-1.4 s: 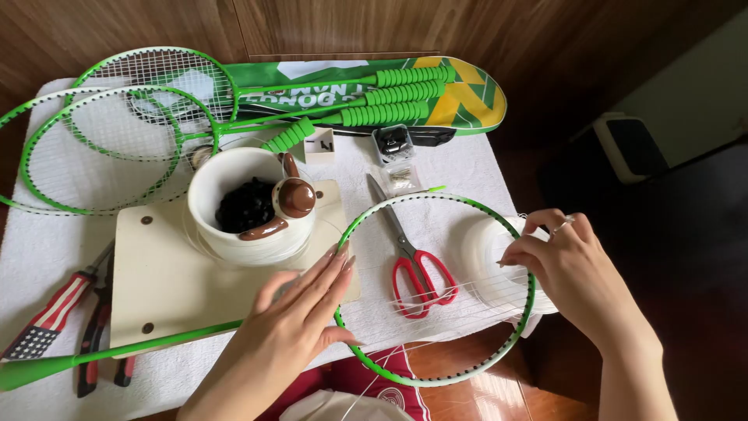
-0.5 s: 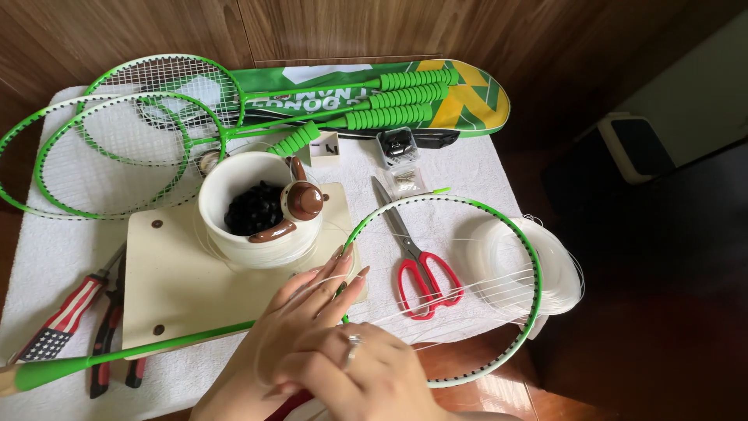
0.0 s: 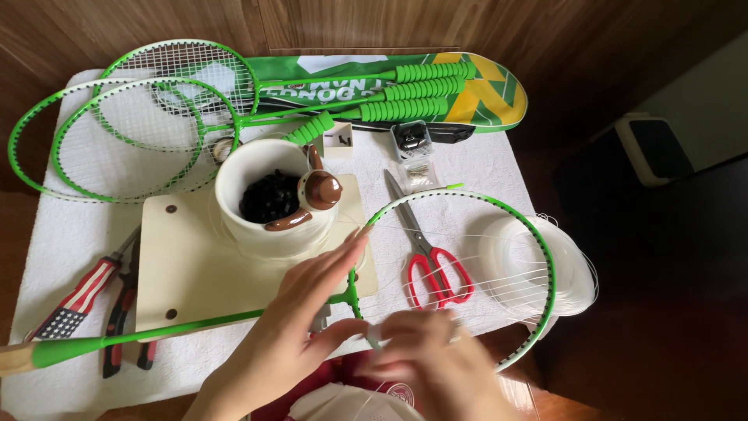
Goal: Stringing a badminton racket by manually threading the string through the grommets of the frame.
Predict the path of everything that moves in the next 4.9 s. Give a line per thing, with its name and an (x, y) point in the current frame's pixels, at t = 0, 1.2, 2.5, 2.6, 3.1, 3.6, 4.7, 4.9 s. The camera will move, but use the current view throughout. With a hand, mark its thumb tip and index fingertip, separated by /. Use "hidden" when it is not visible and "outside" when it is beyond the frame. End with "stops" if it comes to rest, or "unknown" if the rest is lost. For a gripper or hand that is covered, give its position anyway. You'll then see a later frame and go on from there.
white racket string: (462, 290) (438, 293) (476, 298) (475, 300) (483, 292) (475, 289) (449, 314) (452, 316)
left hand: (362, 329)/(361, 239) (363, 314)/(348, 259) (366, 317)/(370, 274) (364, 315)/(369, 272) (363, 316)/(368, 273) (362, 316)/(370, 278) (264, 278)/(225, 192) (225, 255)/(243, 242)
right hand: (383, 366)/(382, 353) (449, 301)/(441, 289) (628, 297)/(616, 297) (684, 272)/(650, 256) (511, 225)/(489, 219) (479, 211)/(464, 198) (379, 186)/(369, 186) (380, 190)/(369, 189)

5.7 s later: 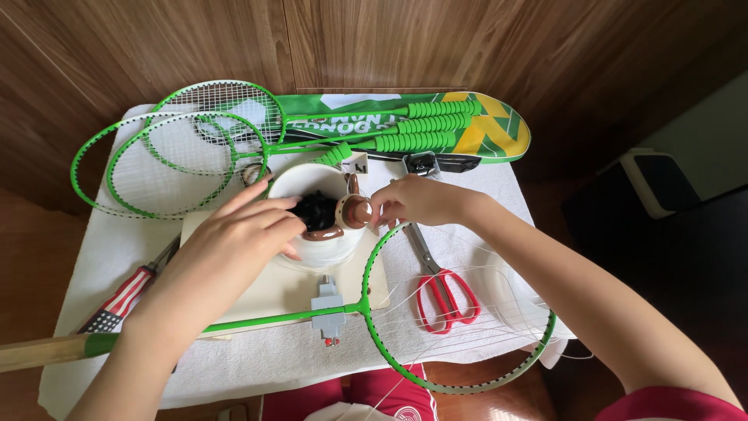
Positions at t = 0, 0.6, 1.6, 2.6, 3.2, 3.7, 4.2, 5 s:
white racket string: (465, 322) (475, 314) (480, 296) (476, 301) (471, 304) (463, 305) (463, 306) (476, 306)
left hand: (278, 244)/(297, 233) (307, 361)/(313, 336) (394, 320)/(392, 307) (386, 322)/(396, 313) (396, 324)/(394, 318) (381, 346)/(385, 281) (384, 345)/(384, 287) (367, 297)/(371, 294)
right hand: (386, 217)/(376, 224) (605, 225)/(587, 210) (643, 307)/(653, 309) (567, 312)/(558, 303) (534, 335)/(553, 296) (418, 354)/(431, 343) (440, 413)/(448, 405) (560, 312)/(559, 298)

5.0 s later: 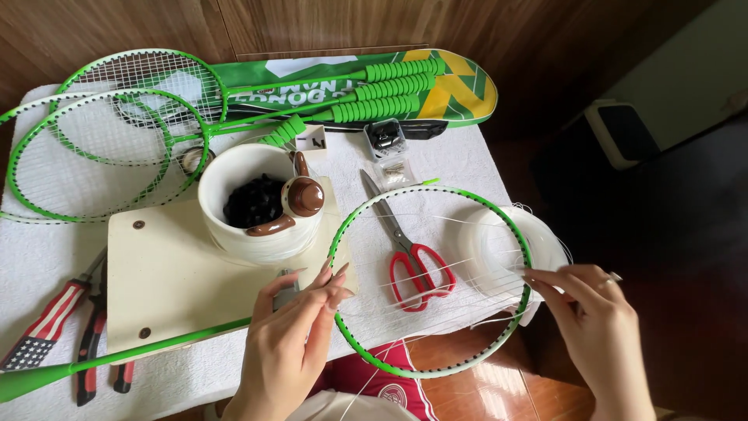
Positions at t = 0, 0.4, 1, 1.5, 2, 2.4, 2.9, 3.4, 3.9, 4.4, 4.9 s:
white racket string: (450, 297) (451, 294) (437, 299) (438, 293) (436, 297) (426, 290) (444, 301) stops
left hand: (332, 300)/(337, 297) (333, 304)/(337, 296) (352, 336)/(327, 258) (344, 328)/(334, 266) (336, 305)/(345, 282) (344, 318)/(351, 294) (345, 321)/(345, 308) (341, 318)/(345, 306) (343, 320)/(347, 307) (344, 316)/(347, 300) (345, 319)/(346, 301)
right hand: (535, 286)/(533, 272) (523, 278)/(519, 262) (467, 330)/(460, 329) (330, 369)/(331, 376) (448, 351)/(477, 320) (399, 326)/(392, 312) (510, 298)/(497, 299) (613, 316)/(603, 321) (635, 305)/(629, 310) (560, 283)/(571, 282) (520, 282)/(510, 280)

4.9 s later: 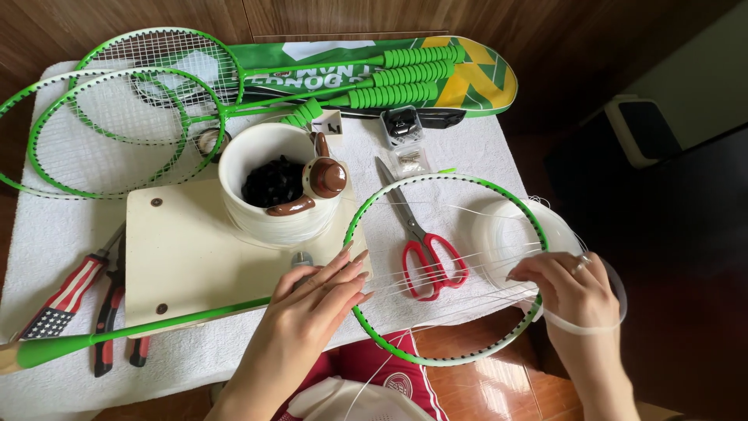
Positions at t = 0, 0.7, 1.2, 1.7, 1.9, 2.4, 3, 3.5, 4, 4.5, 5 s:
left hand: (356, 302)/(358, 285) (354, 294)/(357, 276) (354, 306)/(358, 277) (353, 291)/(357, 268) (354, 292)/(357, 272) (357, 294)/(360, 273) (357, 294)/(359, 274) (356, 291)/(358, 277) stops
right hand: (532, 273)/(522, 271) (370, 381)/(378, 377) (340, 338)/(336, 343) unknown

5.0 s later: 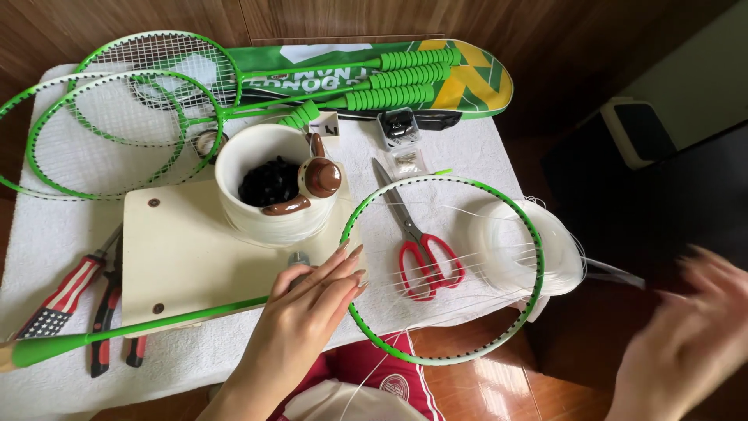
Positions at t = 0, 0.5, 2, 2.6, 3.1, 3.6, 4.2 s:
white racket string: (450, 285) (440, 272) (444, 283) (447, 283) (453, 285) (450, 284) (456, 283)
right hand: (666, 292)/(658, 277) (399, 342)/(394, 313) (458, 325)/(455, 302) (549, 279)/(578, 279) (536, 297)/(542, 284) (536, 288)/(526, 279) (352, 369)/(344, 354)

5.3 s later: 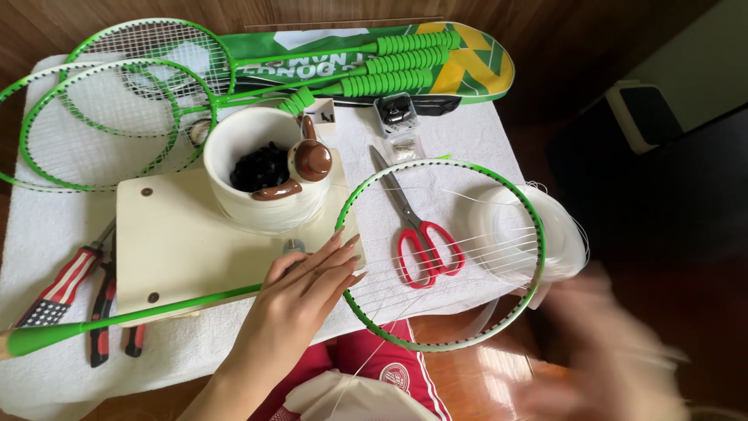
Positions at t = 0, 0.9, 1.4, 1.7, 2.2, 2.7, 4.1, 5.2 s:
left hand: (347, 284)/(351, 266) (352, 286)/(354, 266) (351, 286)/(354, 264) (351, 287)/(355, 265) (350, 287)/(353, 266) (349, 280)/(349, 266) (341, 283)/(346, 258) (314, 297)/(322, 274)

